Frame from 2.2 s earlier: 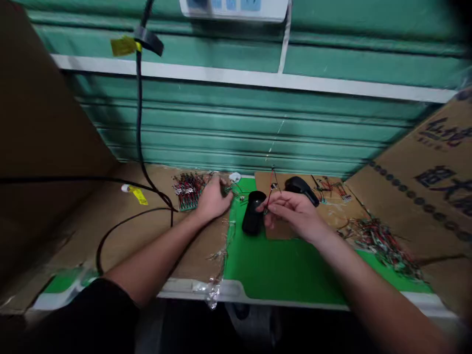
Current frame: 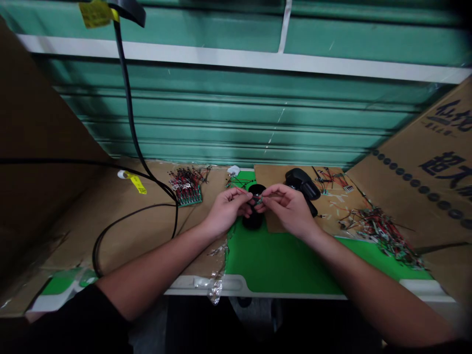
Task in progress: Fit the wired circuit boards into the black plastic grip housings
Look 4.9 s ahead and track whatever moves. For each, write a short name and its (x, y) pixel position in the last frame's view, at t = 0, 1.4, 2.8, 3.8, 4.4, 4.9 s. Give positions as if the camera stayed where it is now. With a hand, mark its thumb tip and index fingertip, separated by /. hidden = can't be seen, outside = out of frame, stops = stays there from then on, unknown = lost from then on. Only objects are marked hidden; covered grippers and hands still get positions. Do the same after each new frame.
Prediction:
black plastic grip housing: (254, 209) (254, 199) (253, 200) (253, 205) (244, 200) (244, 200)
small circuit board with wires: (257, 200) (270, 188) (261, 196) (262, 202) (246, 194) (247, 196)
left hand: (257, 195)/(250, 198) (256, 211)/(250, 195) (256, 220)/(253, 191) (258, 212)/(255, 195) (253, 198)/(248, 196) (252, 198)/(247, 195)
right hand: (260, 198)/(263, 196) (269, 192)/(269, 184) (263, 199)/(257, 194) (260, 204)/(261, 202) (261, 226)/(258, 193) (261, 216)/(258, 211)

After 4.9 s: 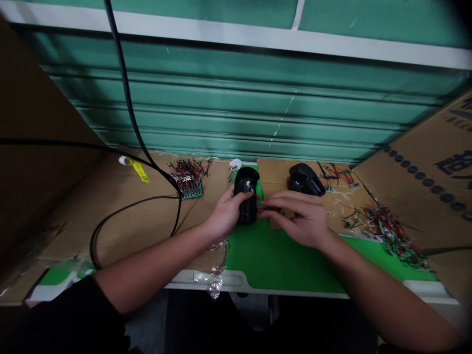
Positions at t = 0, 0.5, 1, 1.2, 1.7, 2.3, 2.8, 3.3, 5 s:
black plastic grip housing: (246, 195) (261, 214) (261, 217) (260, 217) (260, 219) (260, 217) (256, 212) (257, 216) (145, 190)
black plastic grip housing: (298, 186) (298, 186) (298, 186) (298, 186) (298, 186) (298, 186) (298, 186) (298, 186) (279, 197)
small circuit board with wires: (250, 191) (268, 201) (272, 197) (270, 195) hidden hidden hidden hidden hidden
left hand: (255, 193)/(249, 190) (271, 217)/(266, 195) (272, 203)/(270, 197) (267, 200)/(268, 197) (267, 200)/(268, 201) (266, 199)/(265, 197) (260, 196)/(262, 194) (263, 199)/(263, 199) unknown
right hand: (265, 212)/(261, 207) (268, 196)/(267, 198) (266, 194)/(266, 198) (266, 195)/(267, 194) (270, 194)/(271, 193) (272, 202)/(267, 197) (267, 210)/(257, 196) (266, 196)/(264, 186) (266, 204)/(280, 194)

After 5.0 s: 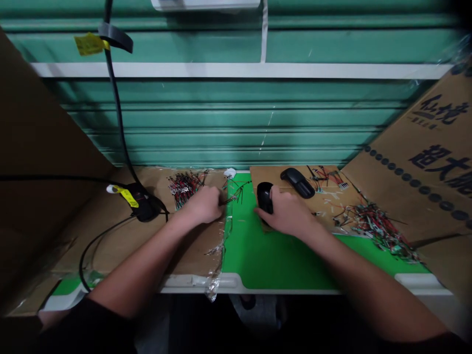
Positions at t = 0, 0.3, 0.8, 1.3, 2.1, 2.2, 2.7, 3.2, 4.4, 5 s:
small circuit board with wires: hidden (225, 192) (250, 202) (253, 203) (253, 202) (252, 203) (252, 205) (252, 205) (258, 204) (256, 204)
small circuit board with wires: hidden hidden hidden hidden hidden hidden (249, 207) (247, 208) (236, 195) hidden
right hand: (258, 209)/(271, 198) (259, 205)/(273, 195) (254, 202)/(255, 206) (254, 205)/(256, 209) (256, 200)/(259, 204) (256, 200)/(259, 204) (254, 204)/(258, 207) (253, 206)/(257, 209) (260, 203)/(261, 203) (257, 213)/(259, 213)

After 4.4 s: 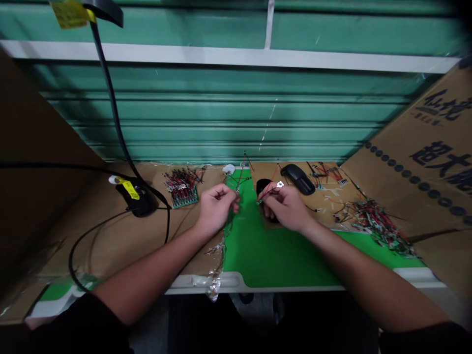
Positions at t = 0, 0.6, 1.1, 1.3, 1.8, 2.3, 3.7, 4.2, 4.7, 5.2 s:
black plastic grip housing: (265, 192) (265, 192) (265, 192) (265, 192) (265, 192) (265, 192) (265, 207) (251, 200) (250, 203) (248, 203)
small circuit board with wires: (260, 202) (258, 201) (253, 203) (255, 200) (255, 200) (252, 202) (267, 184) (260, 190) (259, 194) (259, 194)
left hand: (239, 195)/(236, 201) (255, 205)/(248, 207) (254, 192)/(248, 197) (250, 189)/(245, 196) (254, 195)/(249, 195) (252, 194)/(245, 200) (262, 206)/(256, 208) (256, 198)/(250, 197) (255, 200)/(248, 196) (256, 201)/(247, 197)
right hand: (262, 200)/(263, 201) (258, 211)/(261, 211) (254, 207)/(259, 207) (257, 195)/(263, 200) (251, 210)/(257, 210) (252, 202)/(258, 204) (266, 186)/(269, 177) (263, 197)/(265, 188) (261, 200)/(262, 195) (264, 197)/(261, 195)

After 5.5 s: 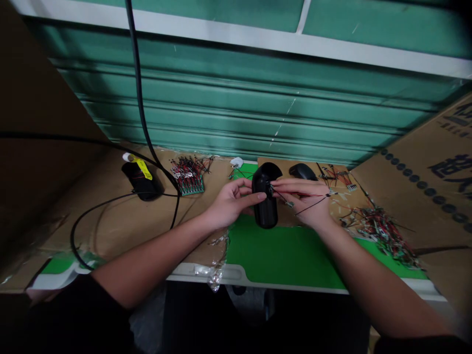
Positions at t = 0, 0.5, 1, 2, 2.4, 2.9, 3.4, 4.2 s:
black plastic grip housing: (265, 196) (265, 196) (265, 196) (263, 197) (249, 193) (255, 201) (267, 216) (263, 220)
small circuit board with wires: (270, 189) (270, 188) (270, 188) (269, 192) (251, 186) (259, 194) (275, 195) (270, 191)
left hand: (268, 196)/(257, 191) (267, 195)/(257, 192) (267, 196)/(258, 191) (266, 197)/(260, 189) (264, 190)/(255, 191) (266, 205)/(258, 193) (273, 206)/(274, 200) (272, 206)/(276, 199)
right hand: (276, 191)/(273, 190) (275, 193)/(271, 191) (278, 193)/(274, 189) (270, 192)/(270, 193) (275, 203)/(270, 184) (275, 198)/(275, 197) (266, 194)/(269, 198) (266, 193)/(270, 196)

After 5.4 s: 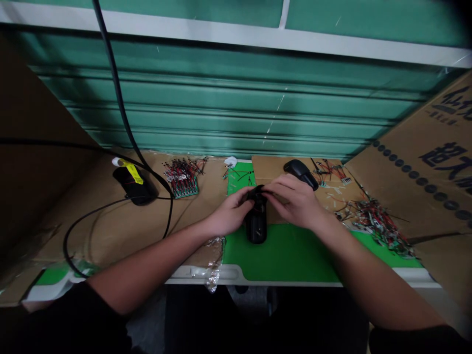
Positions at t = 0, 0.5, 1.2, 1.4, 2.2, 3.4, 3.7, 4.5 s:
black plastic grip housing: (256, 215) (254, 213) (251, 212) (252, 213) (248, 198) (124, 197) (94, 197) (94, 197)
black plastic grip housing: (302, 173) (302, 173) (302, 173) (302, 173) (302, 173) (298, 171) (297, 171) (268, 198)
small circuit board with wires: (250, 186) (250, 186) (250, 186) (250, 186) (250, 186) (250, 186) (250, 186) (259, 176)
left hand: (260, 203)/(263, 192) (260, 198)/(263, 185) (257, 196)/(255, 189) (259, 198)/(257, 191) (244, 210)/(240, 186) (137, 151)/(114, 134) (212, 164)/(208, 160) (257, 187)/(249, 189)
right hand: (268, 196)/(258, 193) (260, 207)/(259, 201) (265, 199)/(260, 197) (267, 192)/(267, 187) (257, 192)/(262, 196) (295, 179)/(307, 168) (294, 179)/(305, 165) (261, 187)/(263, 180)

